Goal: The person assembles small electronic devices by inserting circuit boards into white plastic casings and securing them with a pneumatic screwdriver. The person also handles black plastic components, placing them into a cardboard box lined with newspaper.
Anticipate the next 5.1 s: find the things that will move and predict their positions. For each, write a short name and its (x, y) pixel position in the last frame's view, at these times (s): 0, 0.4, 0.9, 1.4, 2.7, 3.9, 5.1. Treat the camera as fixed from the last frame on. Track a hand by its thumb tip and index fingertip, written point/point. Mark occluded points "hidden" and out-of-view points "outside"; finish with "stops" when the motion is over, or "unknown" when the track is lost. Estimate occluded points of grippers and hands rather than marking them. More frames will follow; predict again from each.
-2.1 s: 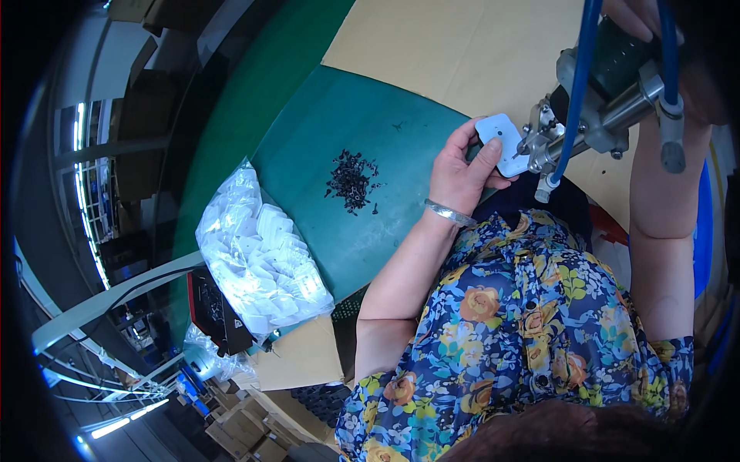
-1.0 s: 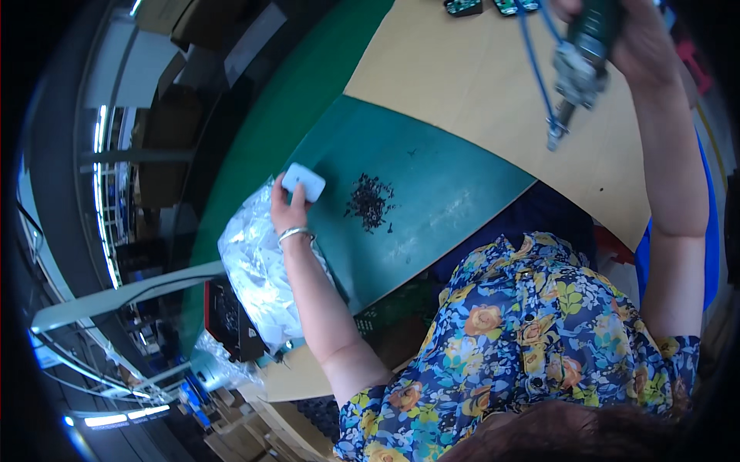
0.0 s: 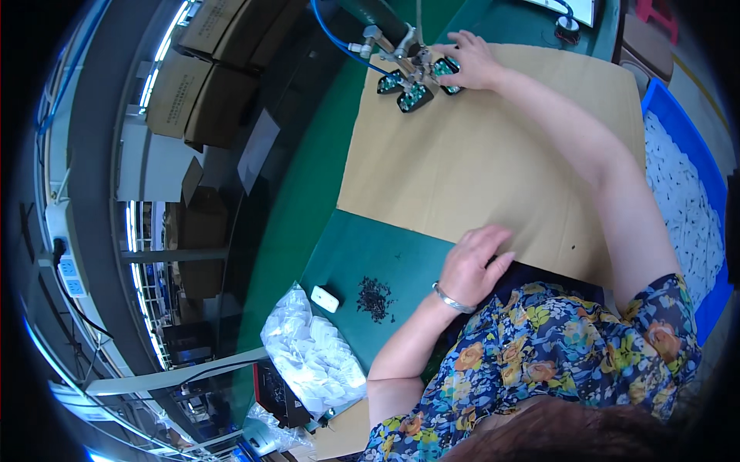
large cardboard sheet: (491, 156) (491, 156) (491, 156) (491, 156) (491, 156) (636, 207) hidden
black casing with circuit board: (446, 74) (470, 95) (528, 146) (512, 191) (406, 266) stops
black casing with circuit board: hidden hidden hidden (524, 178) (415, 247) stops
black casing with circuit board: (414, 98) (414, 98) (395, 110) (395, 111) (349, 240) hidden (344, 264)
black casing with circuit board: (391, 82) (391, 82) (379, 92) (381, 93) (337, 223) hidden (327, 250)
left hand: (508, 257)/(505, 234) (477, 227)/(471, 213) (420, 125)/(397, 82) (422, 117)/(408, 89) (356, 229)/(329, 204) (401, 188)/(395, 166) (464, 213)/(461, 188)
right hand: (446, 79)/(439, 47) (469, 98)/(460, 76) (529, 147)/(524, 123) (516, 190)/(506, 167) (628, 167)/(639, 153) (680, 250)/(680, 229) unknown

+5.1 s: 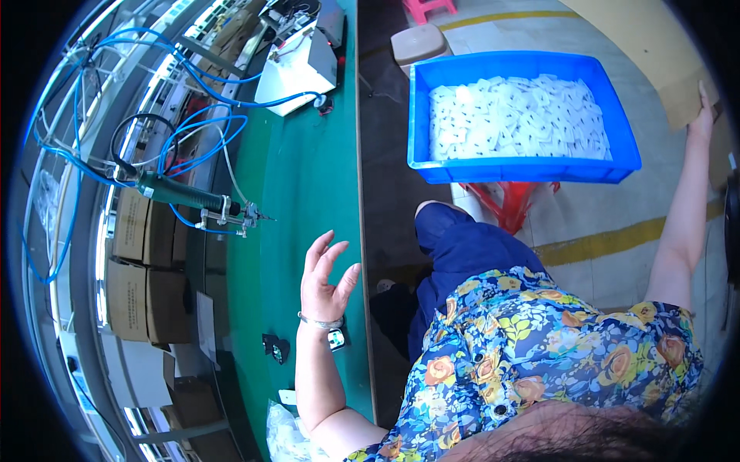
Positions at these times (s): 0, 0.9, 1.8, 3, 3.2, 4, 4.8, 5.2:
large cardboard sheet: (659, 46) outside (467, 59) hidden hidden hidden hidden hidden
black casing with circuit board: (338, 320) (338, 320) (338, 320) (338, 320) (338, 320) (359, 287) (449, 261) (453, 270)
black casing with circuit board: (280, 350) (280, 350) (280, 350) (255, 354) (262, 346) (254, 333) stops
left hand: (359, 267)/(345, 245) (364, 292)/(356, 267) (361, 330)/(357, 303) (277, 362)/(253, 348) (279, 351)/(258, 331) (356, 355)/(335, 333) (429, 270)/(443, 239) (438, 282)/(446, 247)

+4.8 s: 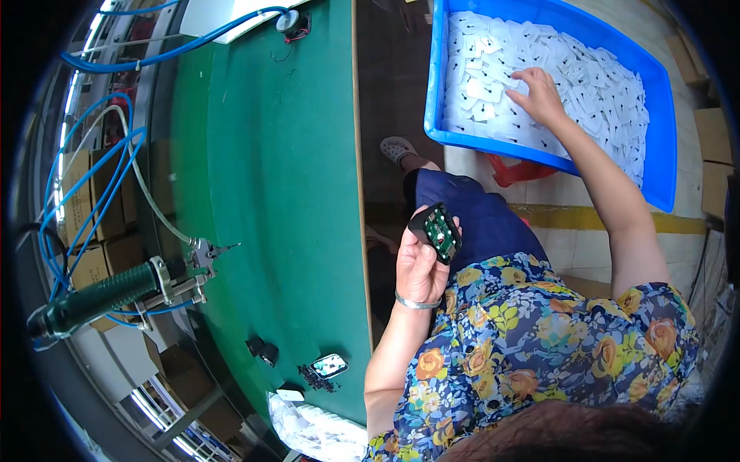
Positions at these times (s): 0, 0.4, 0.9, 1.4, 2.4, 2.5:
black casing with circuit board: (437, 232) (442, 241) (438, 245) (436, 274) (415, 254) (414, 255)
white plastic cover: hidden (521, 78) (520, 71) (436, 233) hidden hidden
left hand: (423, 250)/(427, 209) (434, 260)/(430, 217) (435, 265)/(429, 220) (421, 292)/(431, 243) (438, 263)/(381, 242) (439, 268)/(378, 242)
right hand: (511, 93)/(515, 78) (509, 86)/(515, 65) (508, 85)/(511, 62) (458, 233)/(427, 203) (417, 193)/(381, 228) (420, 196)/(382, 225)

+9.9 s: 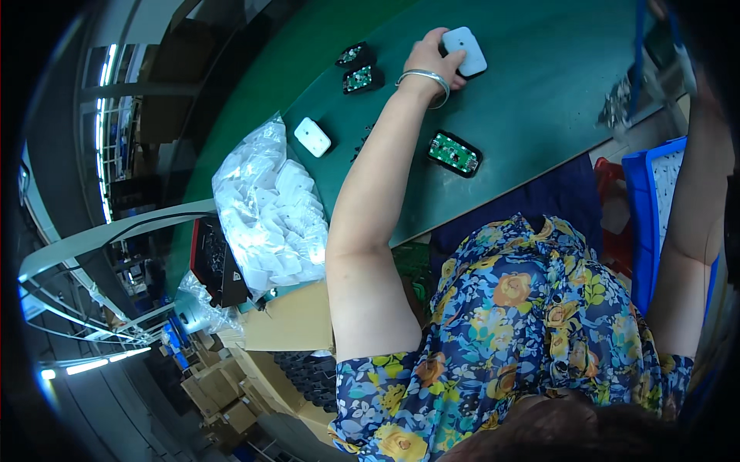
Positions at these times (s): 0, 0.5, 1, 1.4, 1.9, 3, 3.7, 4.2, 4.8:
black casing with circuit board: (454, 154) (465, 148) (546, 198) (565, 197) (572, 208) (574, 217) (584, 179) (584, 180) (577, 178)
black casing with circuit board: (460, 55) (586, 58) stops
white plastic cover: (465, 52) (591, 57) stops
white plastic cover: hidden hidden hidden hidden (658, 205) (599, 195) (586, 170) hidden hidden
left hand: (466, 59)/(450, 39) (451, 167)/(457, 126) (527, 202)/(543, 145) (553, 181)/(565, 166) (564, 199)/(571, 175) (582, 209)/(580, 191) (581, 198)/(588, 150) (580, 200)/(590, 157) (574, 197)/(583, 155)

